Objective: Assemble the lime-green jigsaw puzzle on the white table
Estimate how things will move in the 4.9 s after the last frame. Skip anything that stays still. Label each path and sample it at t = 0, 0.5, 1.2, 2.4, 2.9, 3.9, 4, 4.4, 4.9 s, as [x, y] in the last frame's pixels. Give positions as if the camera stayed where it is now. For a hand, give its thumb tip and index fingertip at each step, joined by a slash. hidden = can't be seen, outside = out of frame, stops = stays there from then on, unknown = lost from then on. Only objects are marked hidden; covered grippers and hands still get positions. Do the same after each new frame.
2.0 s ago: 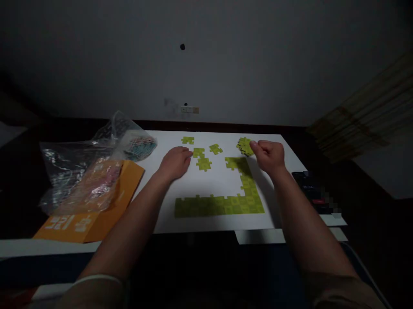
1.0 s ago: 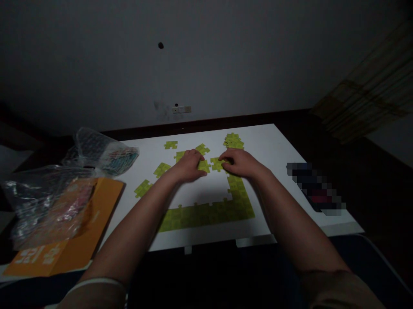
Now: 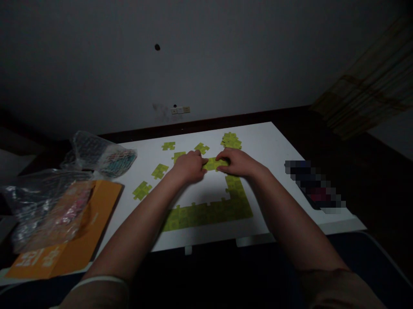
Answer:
lime-green puzzle piece: [179, 156] [179, 156] [181, 158] [192, 167] [193, 167] [191, 163] [191, 163] [192, 165] [193, 167]
left hand: [206, 170]/[207, 163] [208, 176]/[210, 165] [184, 164]/[181, 155] [194, 172]/[193, 163] [192, 173]/[193, 163] [193, 163]/[192, 162] [194, 163]/[193, 163] [196, 166]/[193, 166] [197, 162]/[193, 163]
right hand: [218, 168]/[215, 162] [218, 168]/[215, 162] [219, 168]/[217, 162] [219, 168]/[216, 161] [219, 169]/[217, 162] [219, 168]/[217, 161] [219, 168]/[216, 161] [211, 171]/[206, 165] [211, 171]/[207, 167]

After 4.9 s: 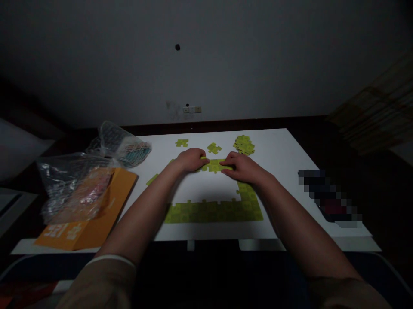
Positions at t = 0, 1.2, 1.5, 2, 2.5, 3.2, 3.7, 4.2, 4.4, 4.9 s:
lime-green puzzle piece: [205, 165] [185, 174] stops
lime-green puzzle piece: [214, 149] [214, 149] [214, 149] [214, 149] [214, 149] [209, 149] [205, 150] [206, 148] [204, 148] [202, 162]
lime-green puzzle piece: hidden [174, 166] [177, 165] [176, 164] [170, 162] [163, 158] stops
left hand: [209, 161]/[204, 162] [175, 174]/[174, 163] [174, 174]/[173, 164] [173, 172]/[171, 164] [174, 151]/[170, 145] [209, 153]/[209, 148] [189, 170]/[187, 156] [211, 154]/[203, 147] [204, 155]/[203, 144] [201, 163]/[203, 160]

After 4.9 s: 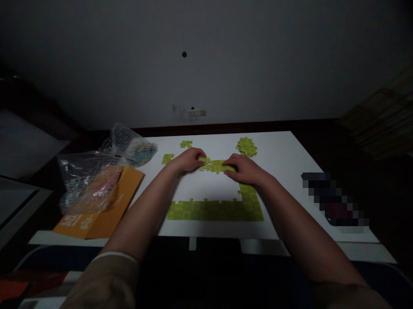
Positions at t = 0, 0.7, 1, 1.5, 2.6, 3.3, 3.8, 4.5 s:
lime-green puzzle piece: [186, 144] [186, 144] [186, 144] [186, 144] [192, 165] [192, 164] [187, 153] [187, 153]
left hand: [204, 164]/[206, 161] [203, 167]/[206, 164] [206, 167]/[205, 166] [188, 163]/[181, 152] [194, 162]/[194, 163] [192, 160]/[194, 161] [174, 161]/[179, 160] [188, 176]/[188, 167]

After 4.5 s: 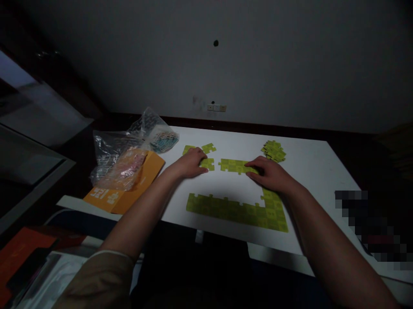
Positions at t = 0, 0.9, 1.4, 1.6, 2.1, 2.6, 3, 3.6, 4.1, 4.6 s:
lime-green puzzle piece: [207, 164] [214, 162] [215, 163] [215, 162] [216, 164] [212, 163] stops
left hand: [207, 170]/[207, 160] [210, 168]/[213, 157] [213, 167]/[217, 158] [213, 167]/[217, 161] [217, 170]/[223, 159] [219, 168]/[220, 159] [219, 168]/[221, 160] [207, 152]/[204, 146] [187, 150]/[187, 145] [192, 155]/[188, 146]
right hand: [248, 173]/[244, 167] [247, 173]/[243, 167] [248, 173]/[244, 167] [248, 173]/[244, 167] [247, 173]/[244, 166] [248, 172]/[243, 166] [228, 182]/[223, 162] [242, 169]/[237, 159] [242, 171]/[238, 164] [242, 171]/[237, 165]

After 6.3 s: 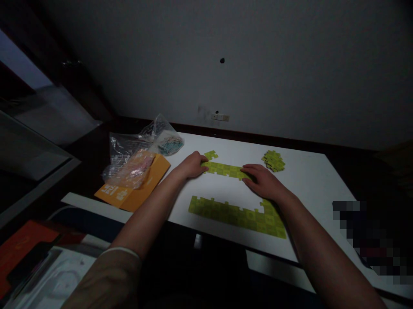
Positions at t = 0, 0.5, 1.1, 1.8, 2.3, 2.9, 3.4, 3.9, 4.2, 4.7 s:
lime-green puzzle piece: [211, 154] [211, 154] [211, 154] [197, 175] [201, 175] [203, 178] [204, 179] [214, 181] [225, 187] [225, 192]
left hand: [207, 168]/[208, 162] [206, 169]/[207, 165] [212, 157]/[210, 153] [201, 167]/[201, 166] [199, 169]/[201, 170] [204, 186]/[205, 182] [206, 191]/[207, 184] [216, 188]/[217, 178] [226, 196]/[228, 180] [187, 174]/[179, 169]

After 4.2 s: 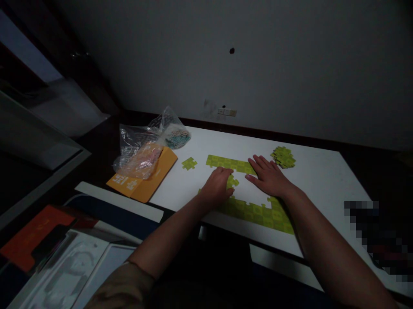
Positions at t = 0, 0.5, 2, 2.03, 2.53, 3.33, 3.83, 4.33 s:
lime-green puzzle piece: [232, 181] [232, 186] [232, 186] [232, 186] [232, 186] [242, 187] [223, 186] [206, 186]
lime-green puzzle piece: [189, 163] [191, 163] [211, 168] stops
left hand: [232, 190]/[235, 174] [194, 167]/[186, 162] [217, 172]/[206, 168] [217, 172]/[206, 168] [218, 173]/[206, 166] [244, 190]/[236, 181] unknown

